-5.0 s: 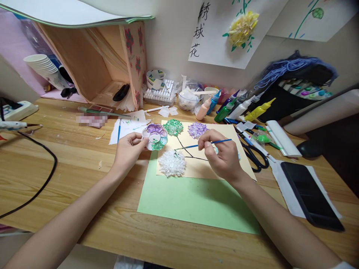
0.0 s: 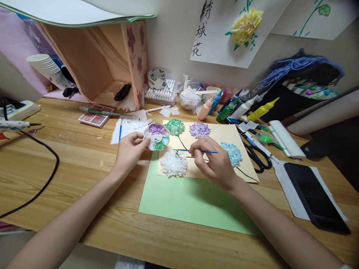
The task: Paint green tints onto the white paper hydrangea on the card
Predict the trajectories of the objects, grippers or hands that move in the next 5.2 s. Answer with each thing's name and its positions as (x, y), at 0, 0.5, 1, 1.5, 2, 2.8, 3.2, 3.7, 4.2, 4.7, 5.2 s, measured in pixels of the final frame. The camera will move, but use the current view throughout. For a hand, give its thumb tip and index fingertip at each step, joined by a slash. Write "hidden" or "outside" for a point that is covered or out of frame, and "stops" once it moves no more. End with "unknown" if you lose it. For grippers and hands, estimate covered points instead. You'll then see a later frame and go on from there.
thin blue paintbrush: (196, 151) (198, 153) (204, 152) (215, 147) (206, 150) (205, 154) (202, 153) (206, 151) (202, 155) (206, 154) (204, 152)
right hand: (196, 150)/(193, 156) (197, 151)/(193, 157) (207, 152)/(198, 157) (214, 144)/(208, 154) (206, 147)/(204, 158) (202, 153)/(200, 162) (203, 151)/(200, 160) (205, 148)/(202, 158) (202, 153)/(199, 161) (205, 151)/(202, 160) (205, 151)/(197, 157)

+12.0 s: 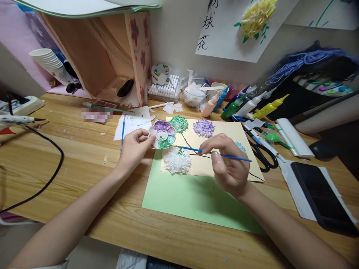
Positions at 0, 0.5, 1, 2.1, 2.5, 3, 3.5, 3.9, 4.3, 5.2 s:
flower-shaped paint palette: (163, 134) (163, 134) (163, 135) (163, 135) (164, 135) (163, 136) (163, 135) (163, 135) (163, 135) (149, 126)
thin blue paintbrush: (211, 153) (226, 149) (215, 149) (217, 151) (227, 150) (211, 150) (216, 153) (216, 153) (214, 151) (290, 84)
left hand: (159, 135)/(152, 138) (159, 136)/(152, 139) (159, 136)/(154, 138) (159, 136)/(154, 138) (159, 136)/(155, 138) (159, 136)/(155, 138) (159, 136)/(153, 138) (159, 135)/(153, 138) (158, 136)/(154, 138) (147, 129)/(142, 132)
right hand: (211, 153)/(204, 157) (223, 145)/(216, 156) (214, 145)/(209, 156) (214, 147)/(210, 158) (222, 146)/(214, 156) (213, 148)/(204, 154) (213, 150)/(208, 160) (213, 148)/(209, 159) (213, 147)/(208, 157) (295, 84)/(282, 81)

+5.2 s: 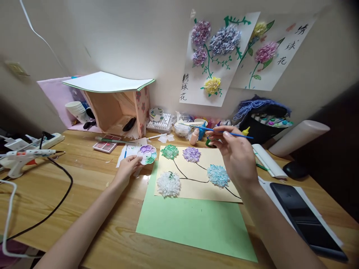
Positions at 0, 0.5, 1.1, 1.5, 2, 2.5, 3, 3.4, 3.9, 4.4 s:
flower-shaped paint palette: (147, 155) (154, 160) (156, 163) (154, 160) stops
thin blue paintbrush: (220, 132) (198, 159) (175, 162) (186, 156) (180, 160) (179, 162) (177, 164) (180, 158) (177, 160) (182, 161)
left hand: (145, 157)/(141, 160) (152, 161)/(147, 164) (154, 163)/(149, 165) (152, 161)/(147, 163) stops
right hand: (222, 132)/(216, 130) (194, 158)/(191, 166) (173, 159)/(172, 167) (186, 147)/(185, 159) (176, 154)/(179, 165) (174, 155)/(178, 166) (173, 157)/(177, 168) (179, 153)/(176, 163) (176, 155)/(173, 164) (180, 153)/(181, 164)

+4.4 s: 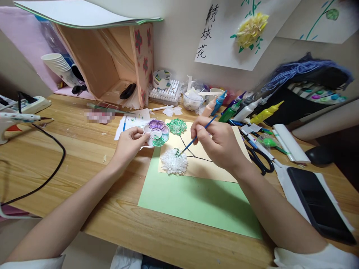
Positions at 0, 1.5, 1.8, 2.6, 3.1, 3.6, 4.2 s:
flower-shaped paint palette: (156, 133) (157, 133) (157, 134) (149, 126) (147, 124) stops
thin blue paintbrush: (198, 135) (194, 139) (199, 132) (203, 122) (183, 130) stops
left hand: (154, 134)/(147, 136) (153, 135)/(147, 136) (154, 135)/(148, 137) (146, 129)/(140, 130) (143, 128)/(138, 129) stops
right hand: (196, 126)/(195, 140) (193, 133)/(192, 144) (199, 125)/(188, 136) (208, 115)/(193, 126) (183, 124)/(178, 134) stops

